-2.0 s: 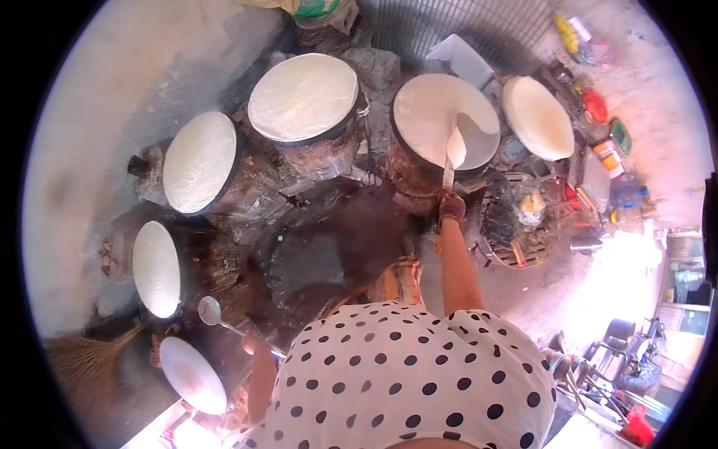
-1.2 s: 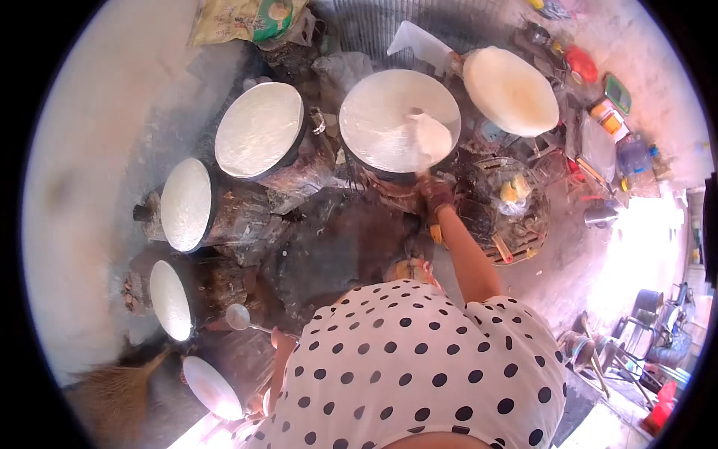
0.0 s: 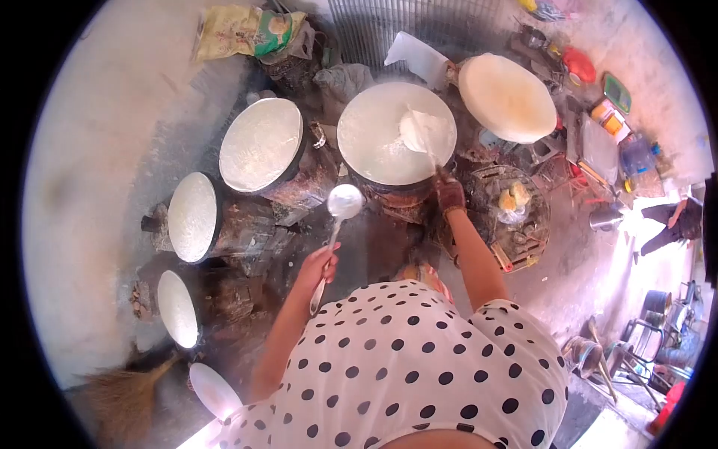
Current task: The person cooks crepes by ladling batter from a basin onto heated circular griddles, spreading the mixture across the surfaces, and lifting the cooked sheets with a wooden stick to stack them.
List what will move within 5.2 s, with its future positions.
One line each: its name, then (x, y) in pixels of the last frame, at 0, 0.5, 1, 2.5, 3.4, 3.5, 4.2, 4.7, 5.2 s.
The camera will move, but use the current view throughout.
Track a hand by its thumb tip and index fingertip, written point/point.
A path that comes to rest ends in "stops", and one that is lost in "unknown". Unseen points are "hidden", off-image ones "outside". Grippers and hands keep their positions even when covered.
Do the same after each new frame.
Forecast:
metal ladle: (337, 226) (376, 153) (361, 156) (241, 443) (305, 443) outside outside (208, 429) (188, 393)
long flat wooden stick: (430, 152) (438, 161) (413, 177) (205, 365) (216, 399) (216, 403) (215, 404) (185, 356) (180, 365)
left hand: (328, 251)/(337, 248) (381, 165)/(381, 175) (354, 177)/(365, 171) (247, 437)/(247, 435) (304, 438)/(303, 436) outside outside (213, 429)/(212, 425) (191, 392)/(193, 391)
right hand: (434, 183)/(431, 170) (440, 198)/(442, 186) (423, 188)/(416, 179) (213, 349)/(215, 349) (215, 387)/(218, 384) (215, 392)/(219, 389) (208, 386)/(211, 386) (188, 339)/(187, 340) (181, 348)/(176, 350)

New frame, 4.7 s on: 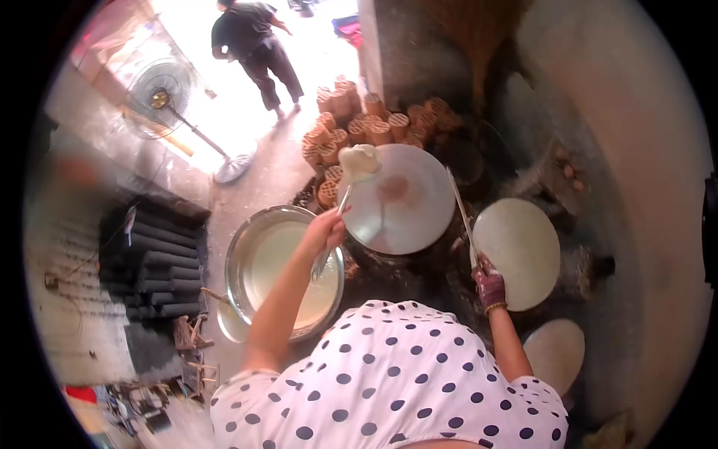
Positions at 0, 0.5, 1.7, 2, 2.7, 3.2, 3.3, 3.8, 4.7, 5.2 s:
metal ladle: (346, 196) (422, 182) (383, 168) (304, 162) (319, 239) (310, 250) (308, 253) (315, 257) (313, 271) (316, 296)
long flat wooden stick: (466, 224) (462, 217) (420, 200) (419, 199) (414, 192) (409, 190) (423, 185) (399, 192) (407, 207) (408, 204)
left hand: (340, 214)/(348, 209) (419, 193)/(418, 197) (375, 193)/(375, 178) (313, 194)/(303, 177) (317, 273)/(318, 260) (313, 278)/(314, 266) (313, 280)/(313, 269) (317, 280)/(319, 270) (317, 294)/(318, 285) (321, 316)/(320, 307)
right hand: (476, 269)/(477, 256) (475, 258)/(481, 241) (417, 223)/(424, 221) (415, 222)/(424, 218) (427, 205)/(427, 206) (425, 200)/(427, 199) (431, 199)/(435, 197) (416, 208)/(419, 198) (428, 216)/(419, 202) (426, 209)/(419, 199)

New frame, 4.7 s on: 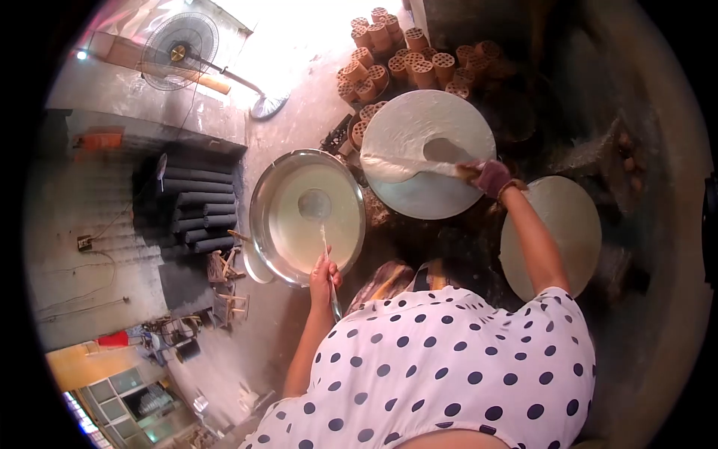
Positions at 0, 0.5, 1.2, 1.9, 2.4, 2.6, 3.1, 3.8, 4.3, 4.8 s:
metal ladle: (323, 233) (326, 258) (294, 272) (290, 269) (310, 257) (319, 250) (330, 245) (347, 249) (374, 202) (347, 208)
long flat wooden stick: (438, 168) (439, 164) (415, 214) (413, 224) (459, 215) (451, 231) (480, 203) (458, 187) (454, 215) (448, 216)
left hand: (325, 259)/(329, 247) (328, 280)/(330, 269) (294, 294)/(300, 281) (289, 291)/(294, 278) (307, 279)/(314, 267) (316, 275)/(323, 262) (327, 272)/(332, 257) (338, 275)/(346, 261) (374, 218)/(377, 223) (341, 230)/(353, 223)
right hand: (461, 182)/(452, 164) (459, 173)/(453, 160) (410, 235)/(407, 235) (407, 239)/(404, 242) (456, 229)/(451, 237) (458, 253)/(453, 259) (470, 234)/(480, 224) (459, 207)/(457, 201) (463, 245)/(466, 233) (446, 235)/(447, 225)

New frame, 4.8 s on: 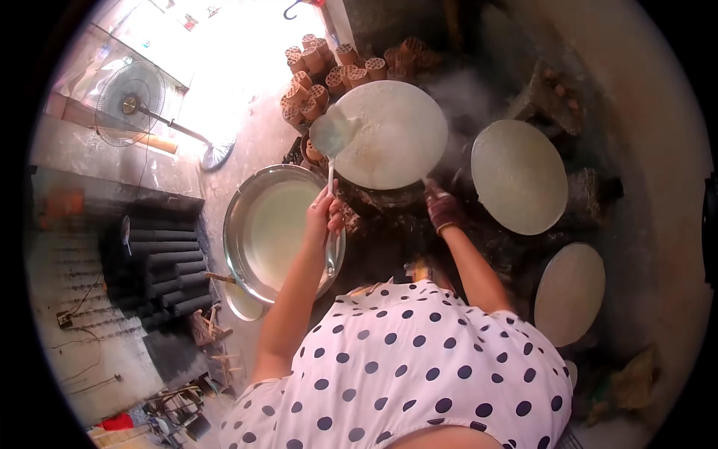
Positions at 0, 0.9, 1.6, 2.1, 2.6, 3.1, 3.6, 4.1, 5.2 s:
metal ladle: (331, 171) (444, 257) (537, 284) (510, 291) (491, 303) (481, 299) (512, 298) (520, 343) (510, 375)
long flat wooden stick: (420, 175) (494, 268) (558, 352) (564, 353) (569, 353) (574, 353) (549, 387) (547, 435) (585, 386)
left hand: (329, 194)/(339, 185) (415, 277)/(429, 268) (518, 294)/(522, 290) (492, 299)/(493, 298) (477, 317)/(482, 318) (470, 310)/(475, 311) (491, 312)/(499, 307) (505, 353)/(507, 342) (491, 390)/(497, 383)
right hand: (424, 193)/(421, 184) (490, 307)/(488, 311) (536, 375)/(540, 379) (517, 402)/(517, 403) (529, 362)/(528, 362) (567, 343)/(560, 339) (529, 376)/(523, 371) (539, 428)/(536, 425) (567, 404)/(568, 403)

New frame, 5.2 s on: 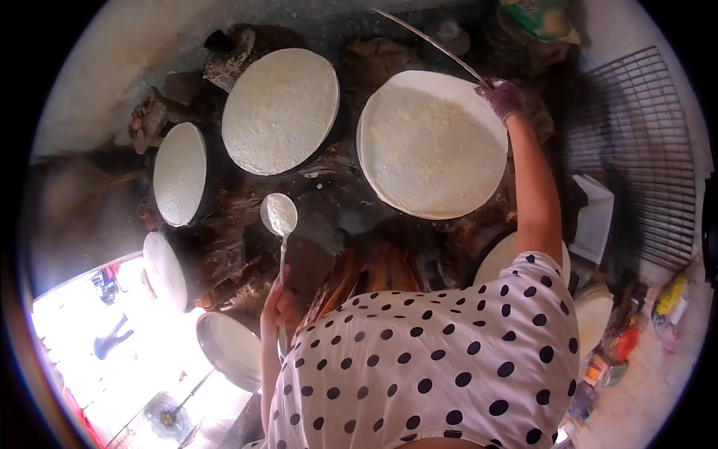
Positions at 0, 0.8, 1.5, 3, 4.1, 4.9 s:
metal ladle: (283, 248) (275, 245) (282, 239) (233, 354) (257, 357) (203, 414)
long flat wooden stick: (449, 54) (431, 60) (584, 191) (414, 211) (257, 364) (213, 391)
large round crepe: (432, 145) (435, 154) (492, 185) hidden hidden hidden
left hand: (277, 289)/(286, 270) (267, 283)/(276, 265) (269, 276)/(281, 261) (239, 364)/(237, 358) (263, 358)/(263, 359) (208, 419)/(204, 411)
right hand: (476, 90)/(483, 86) (477, 100)/(490, 91) (563, 217)/(564, 220) (425, 271)/(427, 264) (260, 365)/(263, 362) (221, 389)/(210, 389)

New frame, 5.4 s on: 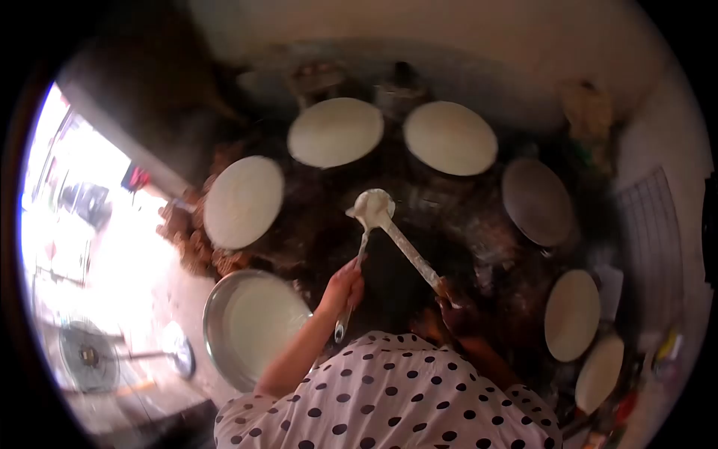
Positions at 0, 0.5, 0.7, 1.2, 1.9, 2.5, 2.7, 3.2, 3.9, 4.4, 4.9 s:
metal ladle: (363, 240) (550, 192) (568, 206) (553, 179) (503, 157) (496, 167) (499, 170) (500, 183) (493, 190) (489, 188) (486, 205)
long flat wooden stick: (417, 260) (575, 249) (579, 244) (560, 228) (553, 212) (551, 203) (567, 222) (560, 208) (539, 199) (554, 201) (546, 199)
left hand: (360, 265)/(365, 252) (547, 196)/(548, 198) (564, 210)/(561, 212) (547, 185)/(548, 181) (494, 165)/(497, 168) (488, 175)/(490, 176) (494, 180)/(496, 180) (493, 194)/(496, 194) (486, 200)/(490, 199) (483, 201)/(487, 199) (480, 218)/(484, 215)
right hand: (441, 297)/(445, 281) (567, 291)/(575, 281) (576, 273)/(583, 265) (545, 243)/(549, 243) (546, 218)/(547, 221) (553, 221)/(552, 222) (562, 231)/(560, 234) (560, 222)/(558, 223) (551, 220)/(550, 220) (557, 218)/(557, 211) (563, 216)/(561, 218)

